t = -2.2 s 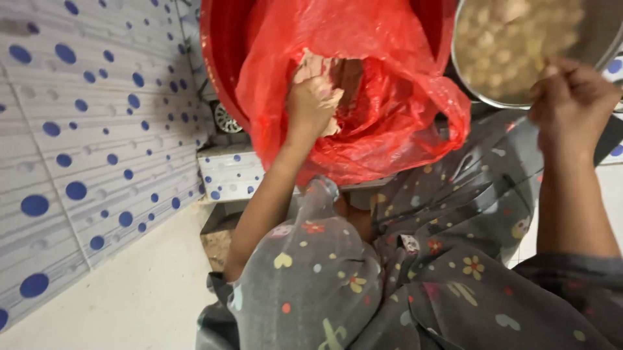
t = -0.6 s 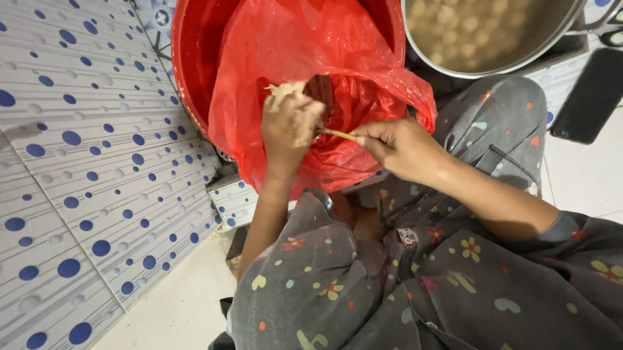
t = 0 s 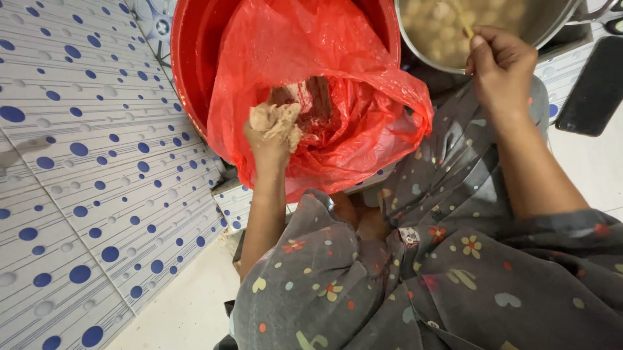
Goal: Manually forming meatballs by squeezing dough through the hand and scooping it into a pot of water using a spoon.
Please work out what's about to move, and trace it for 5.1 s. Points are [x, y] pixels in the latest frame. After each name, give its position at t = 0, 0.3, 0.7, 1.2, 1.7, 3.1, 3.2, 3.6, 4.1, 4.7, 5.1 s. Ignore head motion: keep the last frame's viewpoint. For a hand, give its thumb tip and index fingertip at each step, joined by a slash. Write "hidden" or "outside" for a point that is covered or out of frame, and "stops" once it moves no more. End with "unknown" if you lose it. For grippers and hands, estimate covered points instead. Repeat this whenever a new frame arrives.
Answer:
gold metal spoon: [461, 19] [464, 7] [456, 9] [454, 2] outside outside outside [308, 99] [312, 90] [304, 105] [305, 118]
handful of meatball dough: [276, 121] [278, 118] [290, 121] [286, 115] [294, 115] [305, 113] [299, 106] [296, 118] [284, 121] [300, 117] [308, 118]
left hand: [294, 112]/[279, 111] [262, 108]/[288, 115] [311, 111]/[297, 113] [292, 105]/[291, 122] [313, 121]/[302, 107] [313, 101]/[320, 112] [327, 105]/[319, 90] [320, 118]/[305, 113] [304, 113]/[299, 110] [327, 114]/[317, 104] [321, 110]/[316, 113]
right hand: [476, 37]/[466, 33] [475, 28]/[466, 25] [468, 30]/[459, 27] [469, 28]/[459, 23] [469, 27]/[460, 25] [486, 33]/[479, 28] [472, 43]/[462, 33] [362, 120]/[341, 111] [362, 114]/[347, 104] [357, 127]/[337, 119] [344, 137]/[335, 129]

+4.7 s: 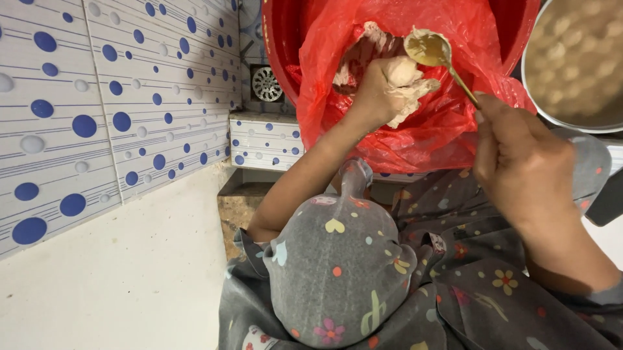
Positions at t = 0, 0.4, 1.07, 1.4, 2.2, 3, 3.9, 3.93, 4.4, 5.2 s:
gold metal spoon: [449, 66] [428, 81] [597, 58] [558, 75] [593, 61] [427, 120] [620, 55] outside [607, 52] [600, 50]
handful of meatball dough: [405, 80] [399, 86] [392, 81] [395, 81] [399, 76] [418, 75] [384, 68] [384, 70] [397, 67] [404, 66]
pale round meatball: hidden [403, 72] [579, 39] [540, 71] hidden hidden hidden hidden hidden hidden
left hand: [436, 90]/[431, 75] [419, 85]/[412, 85] [403, 80]/[387, 89] [407, 83]/[383, 87] [420, 78]/[388, 87] [430, 85]/[442, 82] [399, 76]/[399, 67] [404, 79]/[400, 70] [411, 62]/[413, 61] [421, 64]/[411, 72]
right hand: [490, 116]/[482, 97] [460, 120]/[451, 108] [611, 92]/[602, 85] [575, 103]/[570, 95] [610, 98]/[605, 87] [463, 133]/[453, 137] outside/[619, 93] outside/[617, 93] [601, 91]/[592, 90] [596, 91]/[588, 89]

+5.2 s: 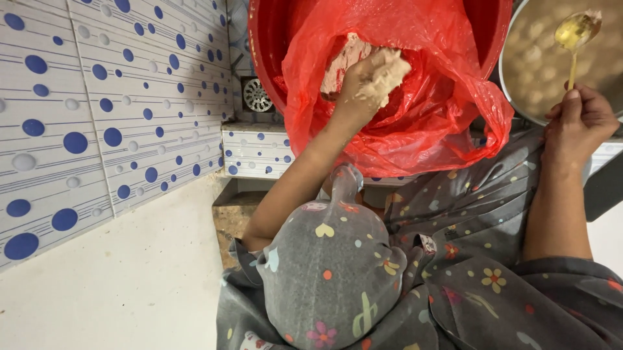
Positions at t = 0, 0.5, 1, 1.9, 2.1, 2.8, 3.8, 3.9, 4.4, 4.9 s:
gold metal spoon: [574, 52] [572, 53] [571, 53] [568, 47] [493, 51] [412, 89] [601, 68] [606, 65] [430, 117] [406, 114]
handful of meatball dough: [386, 74] [385, 78] [385, 77] [390, 76] [389, 77] [385, 92] [378, 87] [378, 87] [377, 78] [389, 83]
pale round meatball: hidden hidden hidden hidden hidden [380, 77] [572, 61] hidden hidden hidden
left hand: [401, 72]/[393, 80] [410, 89]/[399, 69] [412, 76]/[404, 73] [422, 83]/[412, 72] [425, 91]/[415, 70] [413, 88]/[406, 78] [391, 88]/[369, 94] [393, 88]/[370, 94] [402, 83]/[389, 61] [404, 87]/[405, 91]
right hand: [573, 91]/[566, 89] [573, 90]/[566, 88] [573, 90]/[566, 89] [574, 90]/[571, 84] [524, 96]/[520, 83] [446, 123]/[437, 109] [614, 98]/[606, 88] [617, 98]/[610, 86] [468, 142]/[458, 134] [440, 129]/[430, 126]

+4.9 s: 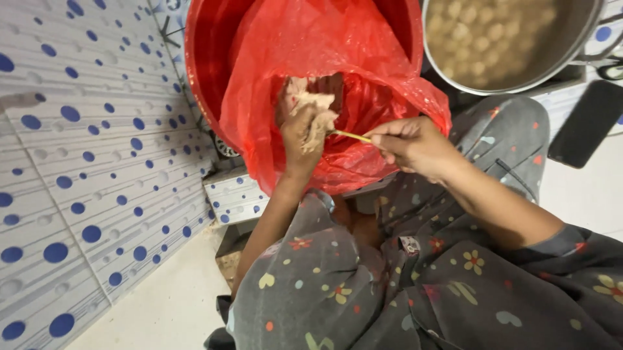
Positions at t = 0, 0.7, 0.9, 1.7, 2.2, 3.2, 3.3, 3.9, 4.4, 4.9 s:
gold metal spoon: [341, 133] [499, 37] [524, 24] [520, 16] [520, 17] [520, 15] [519, 16] [521, 16] [522, 15] [405, 57]
handful of meatball dough: [313, 113] [302, 112] [298, 108] [299, 108] [303, 102] [301, 106] [303, 107] [301, 107] [313, 98] [311, 109]
left hand: [327, 112]/[331, 115] [331, 106]/[310, 111] [325, 106]/[299, 81] [328, 108]/[319, 104] [329, 104]/[317, 87] [326, 108]/[313, 98] [328, 107]/[316, 101] [331, 108]/[316, 94] [305, 118]/[317, 89] [339, 112]/[323, 101]
right hand: [375, 138]/[367, 137] [520, 61]/[514, 58] [534, 57]/[525, 50] [529, 54]/[524, 50] [529, 54]/[520, 49] [530, 53]/[523, 45] [530, 52]/[523, 45] [533, 51]/[521, 47] [532, 52]/[522, 48] [443, 89]/[436, 80]

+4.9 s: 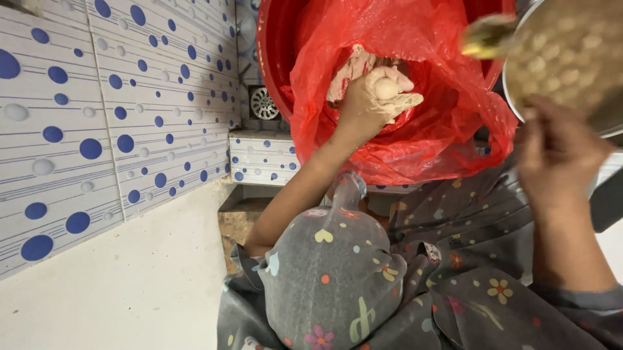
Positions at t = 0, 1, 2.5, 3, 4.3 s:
gold metal spoon: [508, 66] [441, 112] [441, 106] [427, 112] [408, 114]
handful of meatball dough: [388, 90] [379, 102] [386, 92] [381, 97] [376, 104]
left hand: [416, 102]/[404, 85] [389, 108]/[382, 108] [405, 92]/[395, 74] [385, 98]/[387, 79] [374, 76]/[389, 82]
right hand: [536, 110]/[532, 99] [480, 141]/[472, 139] [470, 145]/[465, 129] [453, 151]/[448, 139] [430, 151]/[419, 139]

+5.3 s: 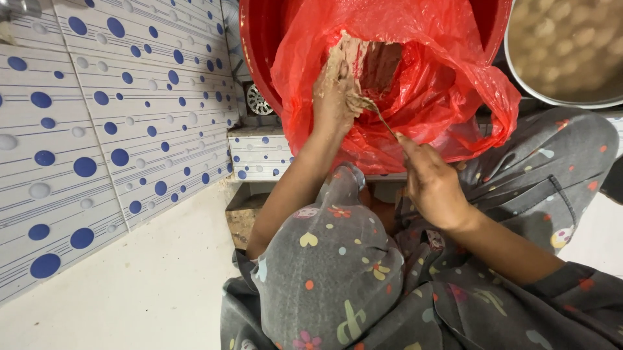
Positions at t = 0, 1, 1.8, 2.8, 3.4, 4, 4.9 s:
gold metal spoon: [378, 115] [386, 119] [379, 110] [372, 119] [384, 107] [498, 65] [491, 68]
handful of meatball dough: [350, 95] [356, 94] [353, 78] [356, 88] [362, 89] [371, 85] [369, 82]
left hand: [342, 63]/[349, 70] [353, 59]/[359, 75] [331, 57]/[346, 49] [344, 67]/[359, 62] [351, 68]/[363, 73] [402, 95]/[387, 89] [400, 93]/[390, 82]
right hand: [412, 159]/[402, 136] [413, 151]/[403, 141] [421, 159]/[398, 127] [437, 149]/[411, 132] [450, 145]/[423, 121] [524, 109]/[524, 93] [517, 111]/[514, 98]

